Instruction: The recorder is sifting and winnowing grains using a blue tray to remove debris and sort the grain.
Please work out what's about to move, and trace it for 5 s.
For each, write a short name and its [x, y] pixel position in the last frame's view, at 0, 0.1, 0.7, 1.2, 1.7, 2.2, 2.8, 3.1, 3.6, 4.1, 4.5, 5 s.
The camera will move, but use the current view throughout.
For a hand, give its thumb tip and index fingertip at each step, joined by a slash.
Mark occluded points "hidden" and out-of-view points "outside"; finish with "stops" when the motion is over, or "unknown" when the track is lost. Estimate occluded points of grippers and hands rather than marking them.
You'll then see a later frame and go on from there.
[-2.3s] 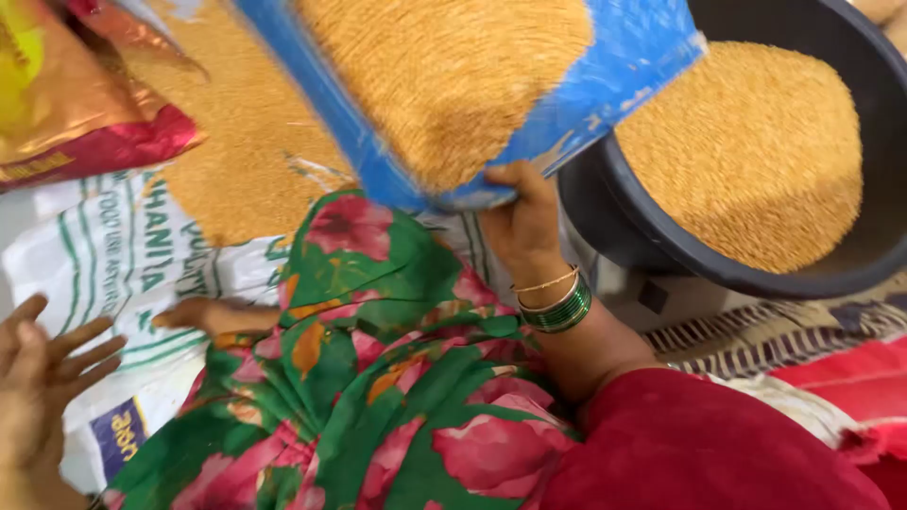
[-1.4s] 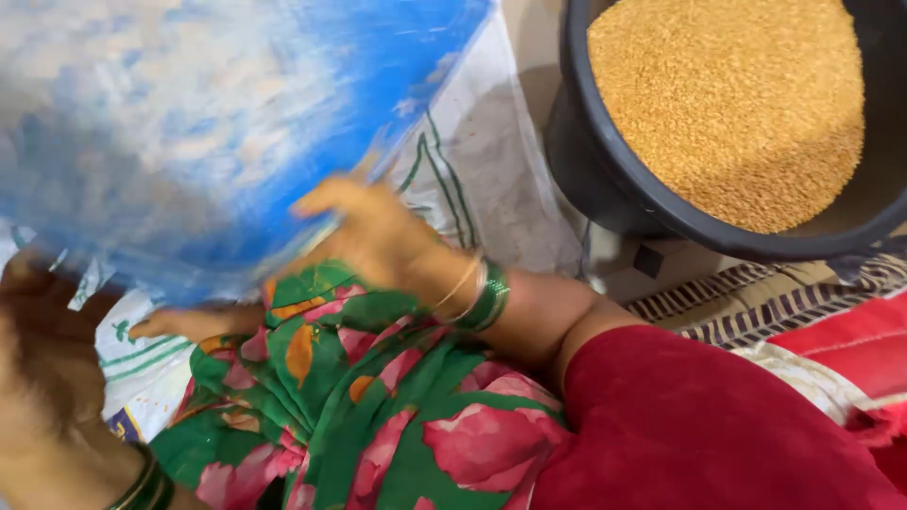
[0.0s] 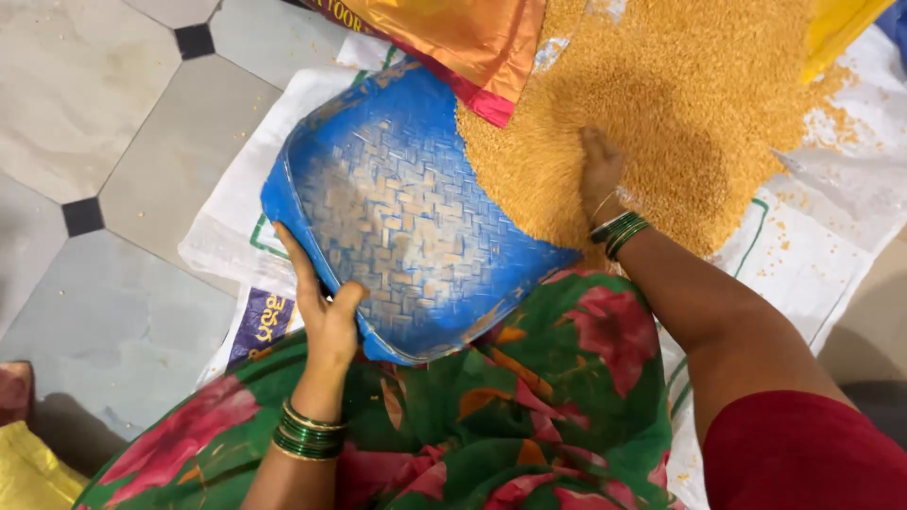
blue winnowing tray: [411, 220] [400, 216] [412, 215] [415, 209] [411, 206] [423, 203] [489, 201] [473, 138] [435, 273] [409, 263] [420, 261] [419, 267]
left hand: [360, 287]/[277, 222] [350, 289]/[266, 223] [358, 296]/[275, 235] [361, 270]/[284, 232] [382, 260]/[304, 236] [380, 278]/[324, 240] [398, 329]/[379, 285] [404, 291]/[340, 252] [203, 353]/[275, 298] [284, 291]/[266, 264] [301, 298]/[283, 261] [302, 294]/[290, 264]
right hand: [586, 131]/[579, 142] [550, 149]/[532, 149] [525, 90]/[535, 98] [614, 188]/[620, 182] [511, 143]/[519, 145] [488, 163]/[494, 158] [569, 332]/[575, 338] [535, 260]/[534, 249] [584, 290]/[559, 258] [549, 251]/[549, 245] [458, 387]/[399, 383] [446, 222]/[408, 210]

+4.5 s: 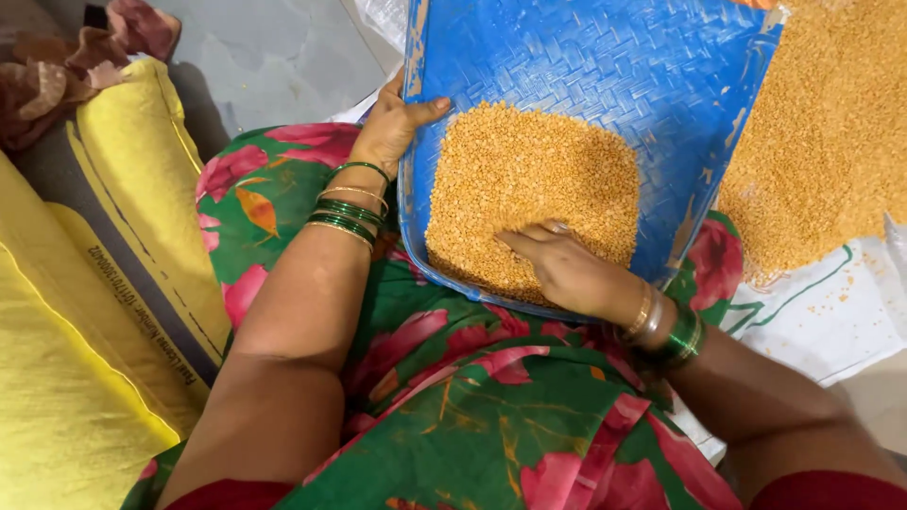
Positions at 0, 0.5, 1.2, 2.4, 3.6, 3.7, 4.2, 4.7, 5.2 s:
blue winnowing tray: [570, 142] [563, 147] [554, 148] [562, 154] [568, 144] [566, 155] [565, 146] [561, 146] [560, 157]
left hand: [448, 106]/[442, 62] [449, 103]/[445, 71] [450, 115]/[447, 75] [472, 118]/[460, 81] [462, 117]/[455, 80] [464, 118]/[458, 76] [463, 118]/[458, 73] [462, 120]/[455, 71] [463, 129]/[457, 82]
right hand: [544, 267]/[497, 234] [626, 119]/[594, 86] [643, 153]/[622, 114] [507, 137]/[485, 105] [593, 295]/[557, 290] [578, 239]/[540, 221] [532, 249]/[485, 223] [532, 114]/[541, 115] unknown

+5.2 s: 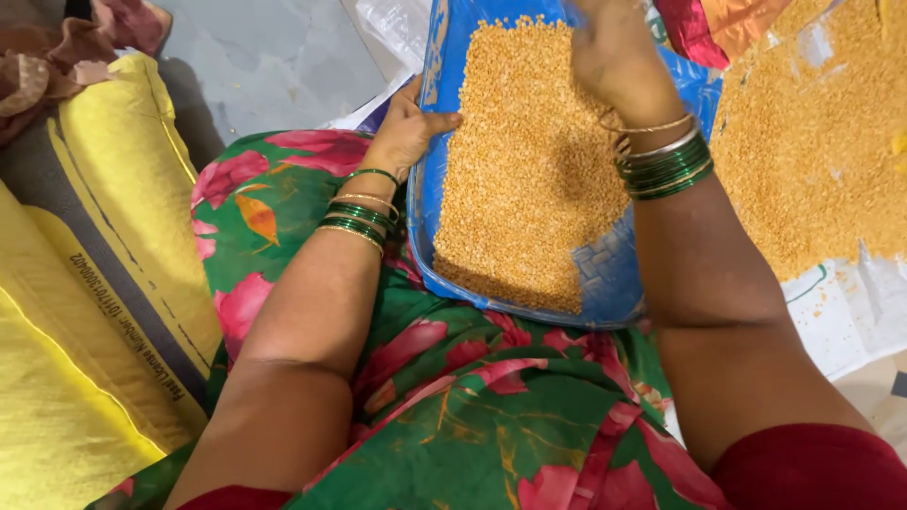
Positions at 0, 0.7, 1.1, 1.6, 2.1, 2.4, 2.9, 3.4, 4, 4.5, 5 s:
blue winnowing tray: [556, 159] [554, 147] [556, 144] [568, 134] [539, 116] outside [525, 10] [494, 21] [503, 47] [506, 37] outside
left hand: [460, 123]/[456, 75] [453, 113]/[451, 67] [454, 106]/[448, 60] [443, 144]/[454, 111] [391, 95]/[408, 99] outside outside/[370, 15] outside/[348, 40] [362, 14]/[358, 46] [363, 32]/[367, 48] [343, 5]/[351, 15]

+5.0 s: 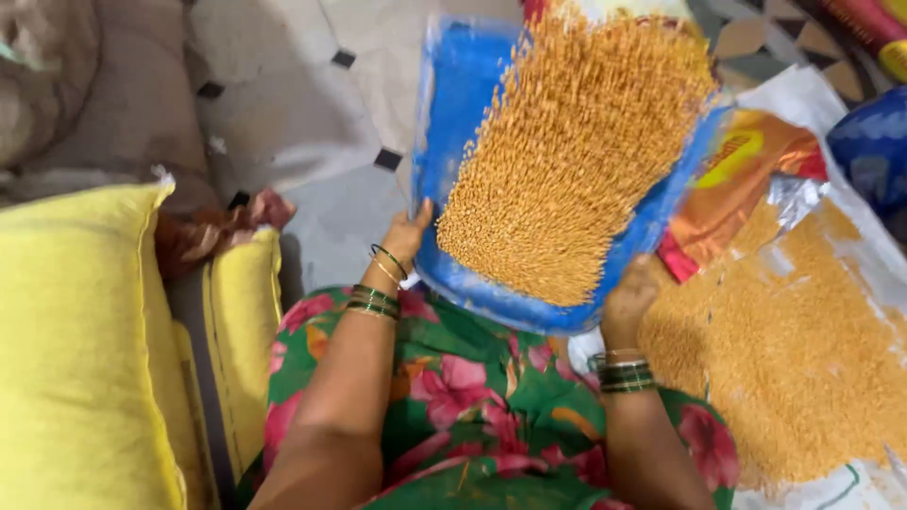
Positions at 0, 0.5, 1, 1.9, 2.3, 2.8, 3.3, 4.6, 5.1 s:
blue winnowing tray: [556, 173] [600, 143] [599, 166] [537, 245] [619, 132] [614, 140] [559, 184] [576, 162] [541, 223]
left hand: [432, 197]/[434, 201] [439, 179]/[444, 187] [445, 177]/[442, 187] [438, 219]/[434, 232] [453, 155]/[453, 148] [451, 158]/[448, 159] [451, 192]/[434, 198] [443, 176]/[447, 186] [445, 208]/[445, 220]
right hand: [652, 258]/[634, 277] [664, 248]/[655, 252] [681, 261]/[714, 251] [622, 278]/[621, 283] [737, 236]/[725, 202] [716, 232]/[716, 210] [661, 244]/[647, 262] [680, 244]/[672, 254] [640, 254]/[626, 283]

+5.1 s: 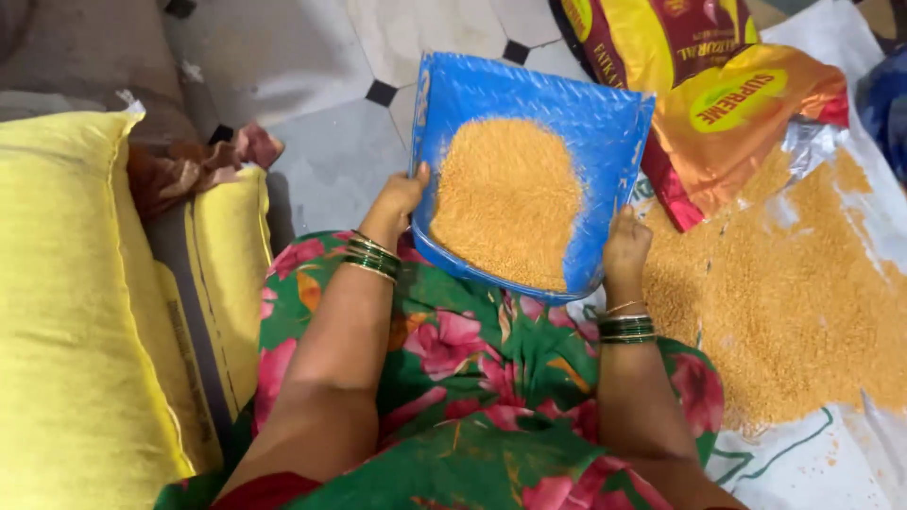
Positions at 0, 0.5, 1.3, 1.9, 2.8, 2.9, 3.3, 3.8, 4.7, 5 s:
blue winnowing tray: [527, 177] [520, 187] [562, 137] [564, 127] [566, 237] [567, 255] [582, 258] [590, 260] stops
left hand: [428, 162]/[429, 176] [441, 190]/[444, 191] [438, 157]/[414, 147] [434, 141]/[423, 130] [463, 218]/[471, 215] [474, 225]/[478, 220] [491, 252]/[491, 235] [495, 246]/[499, 235] [500, 246]/[503, 234] [504, 242]/[509, 233]
right hand: [627, 207]/[612, 237] [621, 221]/[606, 240] [671, 207]/[649, 226] [672, 202]/[655, 207] [694, 290]/[678, 327] [688, 305]/[673, 336] [620, 379]/[607, 371] [580, 268]/[561, 230] [611, 308]/[581, 281] [539, 368]/[499, 334]

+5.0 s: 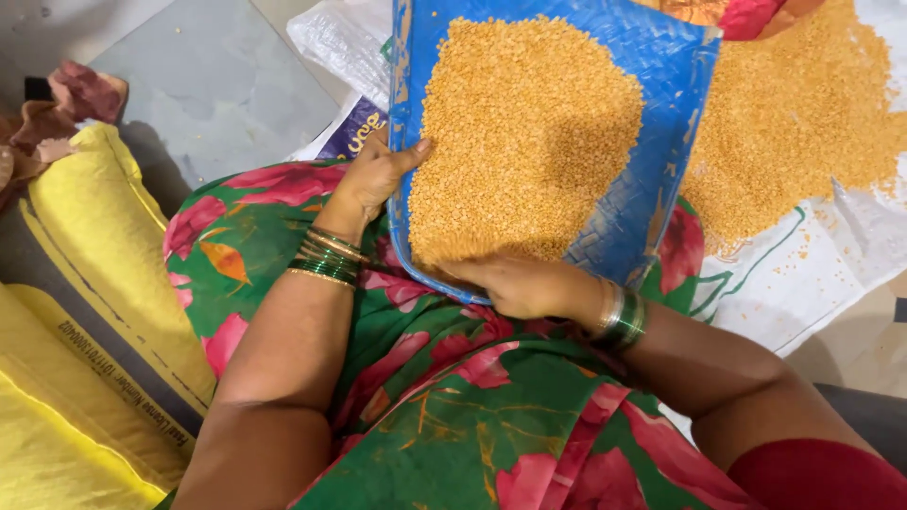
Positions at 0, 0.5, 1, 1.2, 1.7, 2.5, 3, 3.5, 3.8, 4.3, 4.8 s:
blue winnowing tray: [541, 139] [539, 142] [532, 144] [536, 135] [672, 63] outside outside [488, 18] [496, 84] [541, 77] [546, 79]
left hand: [429, 147]/[435, 132] [429, 145]/[431, 130] [426, 148]/[428, 134] [420, 139]/[425, 129] outside [541, 17]/[549, 56] [620, 62]/[602, 67] [393, 91]/[372, 25] [402, 101]/[385, 45] [460, 137]/[431, 62] [461, 127]/[431, 66]
right hand: [497, 284]/[446, 258] [575, 283]/[546, 279] [646, 173]/[647, 137] [650, 194]/[652, 177] [684, 272]/[702, 219] outside outside [600, 172]/[586, 173] [735, 138]/[737, 147] [597, 106]/[600, 105] [645, 110]/[640, 118]

